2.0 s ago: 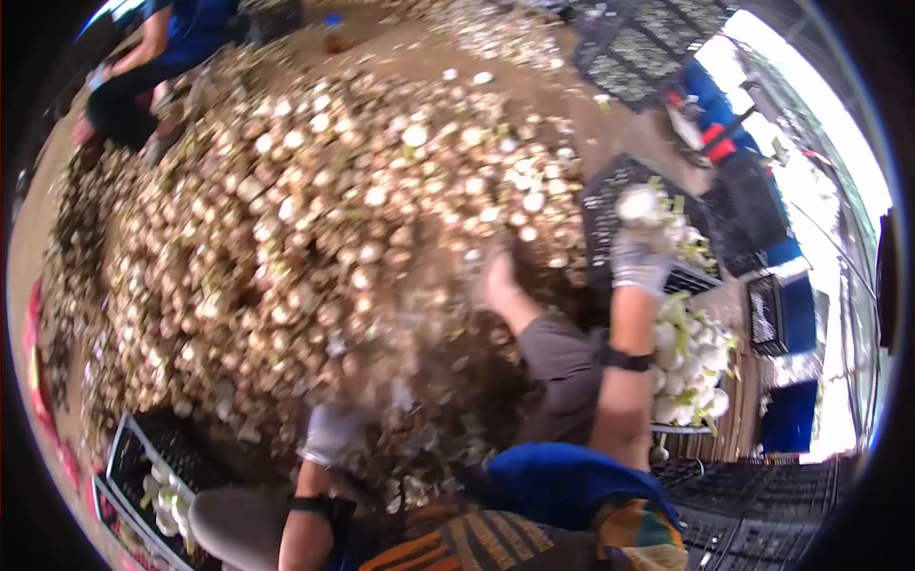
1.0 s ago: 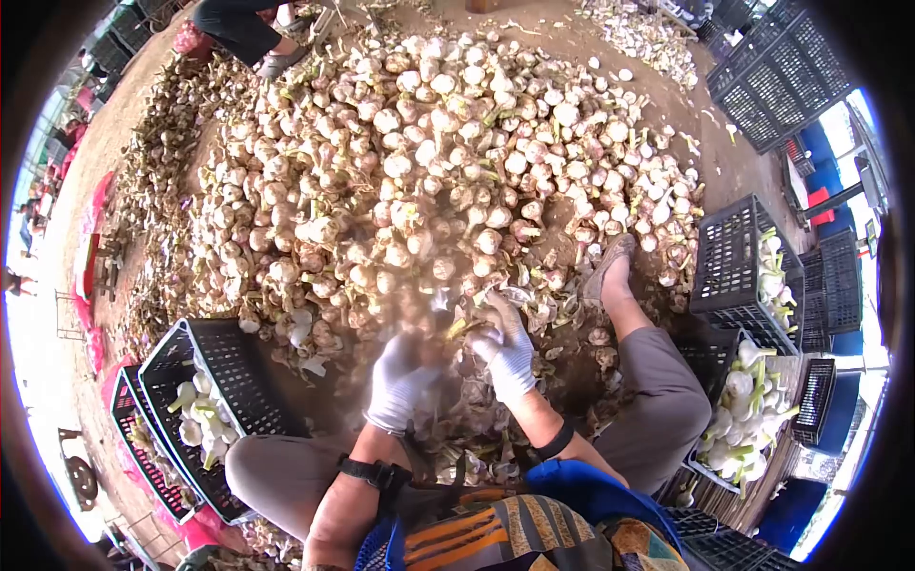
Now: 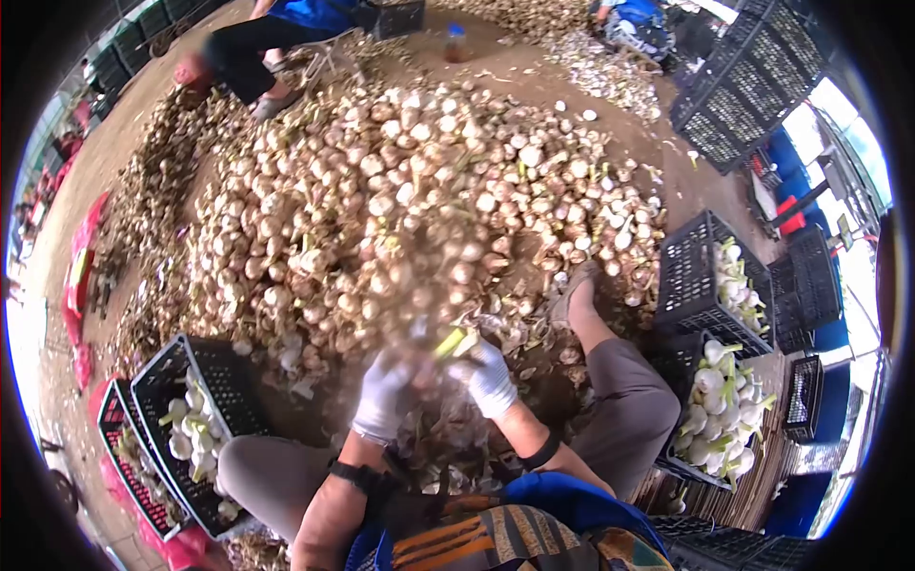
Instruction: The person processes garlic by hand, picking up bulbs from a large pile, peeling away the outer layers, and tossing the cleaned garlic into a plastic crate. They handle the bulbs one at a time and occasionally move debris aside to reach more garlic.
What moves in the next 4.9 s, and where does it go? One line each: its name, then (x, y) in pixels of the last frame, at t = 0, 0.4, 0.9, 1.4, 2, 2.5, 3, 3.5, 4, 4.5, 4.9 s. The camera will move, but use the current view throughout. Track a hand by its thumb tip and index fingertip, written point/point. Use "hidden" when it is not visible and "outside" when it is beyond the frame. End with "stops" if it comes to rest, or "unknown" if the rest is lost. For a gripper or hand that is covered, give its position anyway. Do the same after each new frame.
garlic bulb with green stem: (427, 360) (427, 359) (416, 362) (418, 361) (451, 345) (407, 390) (408, 392) (409, 396) (411, 402) (413, 408) (414, 416)
garlic bulb with green stem: hidden hidden hidden hidden hidden hidden (458, 298) (419, 362) (435, 372) (433, 366) (437, 381)
left hand: (407, 365)/(418, 358) (430, 379)/(412, 352) (430, 365)/(421, 351) (398, 350)/(414, 354) (444, 410)/(447, 396) (414, 375)/(419, 367) (417, 372)/(419, 366) (428, 378)/(408, 346) (423, 390)/(423, 360) (422, 382)/(420, 355) (421, 388)/(428, 366)
right hand: (447, 362)/(443, 342) (442, 359)/(443, 351) (435, 369)/(431, 348) (453, 358)/(450, 335) (472, 331)/(476, 327) (458, 322)/(453, 322) (449, 312)/(455, 301) (428, 340)/(426, 341) (442, 354)/(437, 351) (448, 373)/(439, 355) (457, 386)/(442, 363)

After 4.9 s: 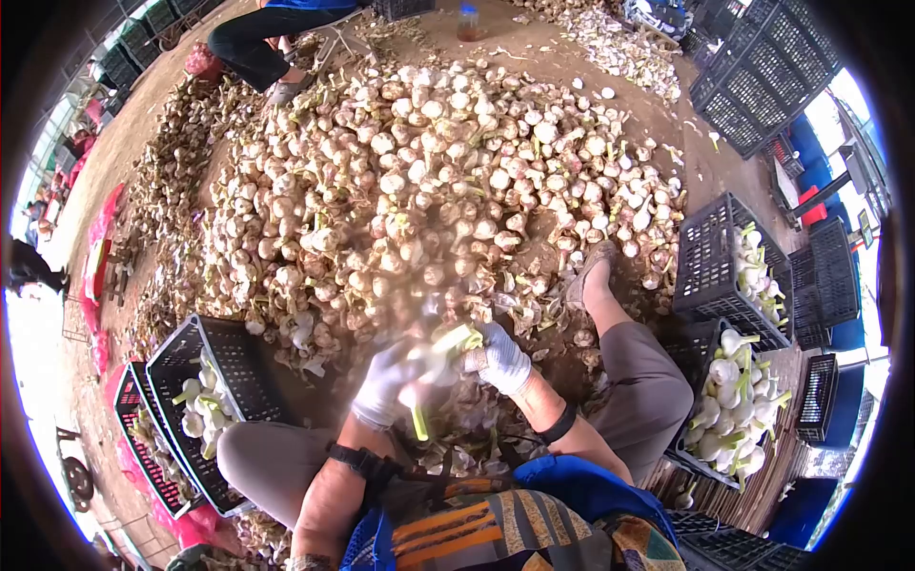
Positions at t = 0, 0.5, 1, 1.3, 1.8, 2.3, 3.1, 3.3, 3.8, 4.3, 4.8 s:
garlic bulb with green stem: (413, 395) (421, 391) (421, 388) (414, 380) (433, 397) (428, 385) (422, 354) (457, 336) hidden hidden hidden
garlic bulb with green stem: (437, 360) (438, 347) (454, 354) (468, 343) (465, 337) (449, 345) (466, 376) (478, 362) hidden hidden hidden
left hand: (420, 367)/(430, 345) (423, 357)/(427, 339) (411, 342)/(426, 349) (414, 350)/(422, 341) (445, 354)/(443, 342) (428, 351)/(433, 346) (406, 329)/(412, 335) (416, 328)/(424, 329) (403, 352)/(406, 337) (421, 359)/(418, 355) (433, 370)/(435, 346)
right hand: (459, 365)/(444, 342) (459, 350)/(453, 316) (471, 328)/(468, 326) (488, 323)/(481, 318) (484, 333)/(485, 326) (462, 353)/(460, 338) (476, 356)/(470, 348) (497, 344)/(489, 323) (603, 267)/(594, 262) (439, 428)/(427, 423) (479, 357)/(472, 344)

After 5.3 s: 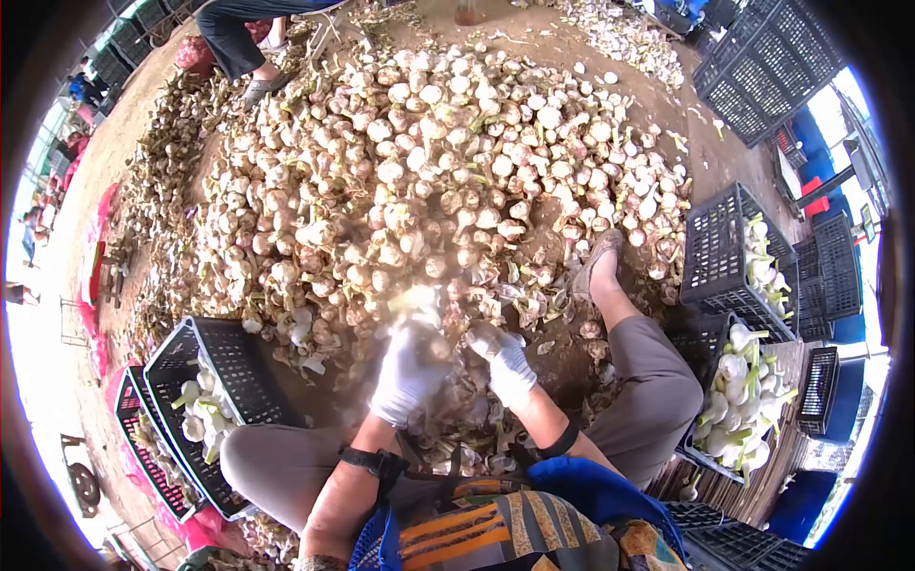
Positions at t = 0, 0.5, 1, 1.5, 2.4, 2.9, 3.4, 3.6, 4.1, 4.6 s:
garlic bulb with green stem: (440, 347) (459, 348) (432, 347) (437, 360) (444, 342) (470, 322) (443, 343) (442, 345) (470, 327) (420, 381)
left hand: (451, 363)/(434, 325) (446, 370)/(453, 343) (435, 360)/(427, 326) (411, 354)/(416, 338) (417, 353)/(410, 338) (471, 434)/(474, 420) (423, 347)/(430, 347) (428, 359)/(429, 344) (392, 352)/(394, 332) (422, 354)/(428, 362)
right hand: (472, 332)/(467, 325) (476, 325)/(459, 324) (454, 349)/(453, 316) (453, 355)/(446, 338) (461, 332)/(455, 327) (492, 320)/(486, 301) (460, 338)/(458, 337) (457, 342)/(456, 327) (487, 314)/(476, 306) (504, 285)/(505, 274)

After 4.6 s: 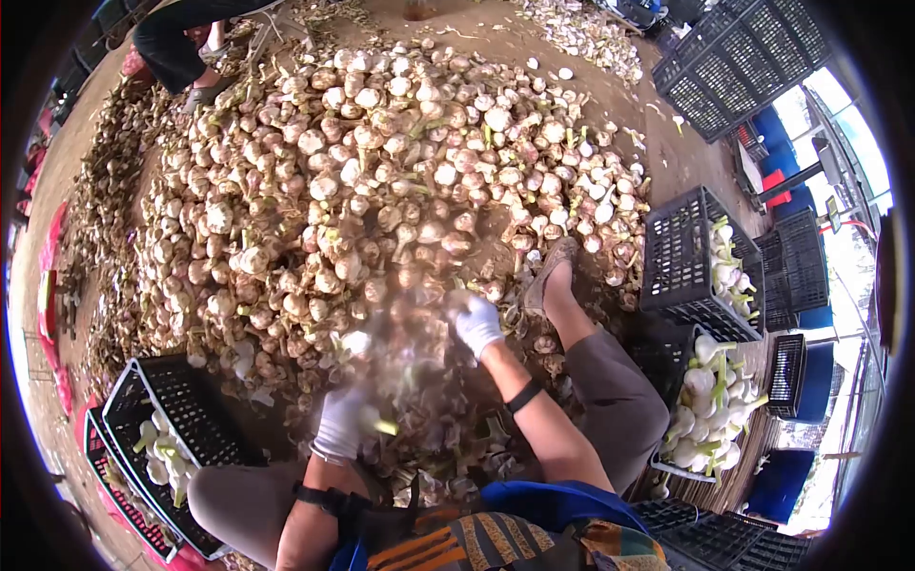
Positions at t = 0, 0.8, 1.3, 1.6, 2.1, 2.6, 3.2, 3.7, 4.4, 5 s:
garlic bulb with green stem: (367, 420) (383, 419) (366, 429) (354, 435) (360, 445) (377, 437) (360, 440) (334, 470) (343, 439) (563, 336)
garlic bulb with green stem: (459, 303) (387, 370) (383, 392) (371, 396) (369, 404) (379, 389) (426, 372) (441, 356) (412, 370) (583, 298)
left hand: (366, 391)/(373, 399) (397, 390)/(375, 356) (386, 414)/(364, 375) (344, 403)/(368, 381) (359, 414)/(369, 388) (370, 401)/(374, 376) (354, 391)/(373, 400) (361, 445)/(374, 419) (332, 400)/(349, 397) (396, 378)/(405, 382)
right hand: (450, 308)/(450, 295) (410, 358)/(401, 346) (395, 376)/(396, 345) (397, 392)/(387, 350) (392, 408)/(381, 384) (420, 380)/(412, 359) (449, 346)/(440, 338) (467, 336)/(463, 336) (431, 353)/(425, 352) (599, 314)/(593, 312)

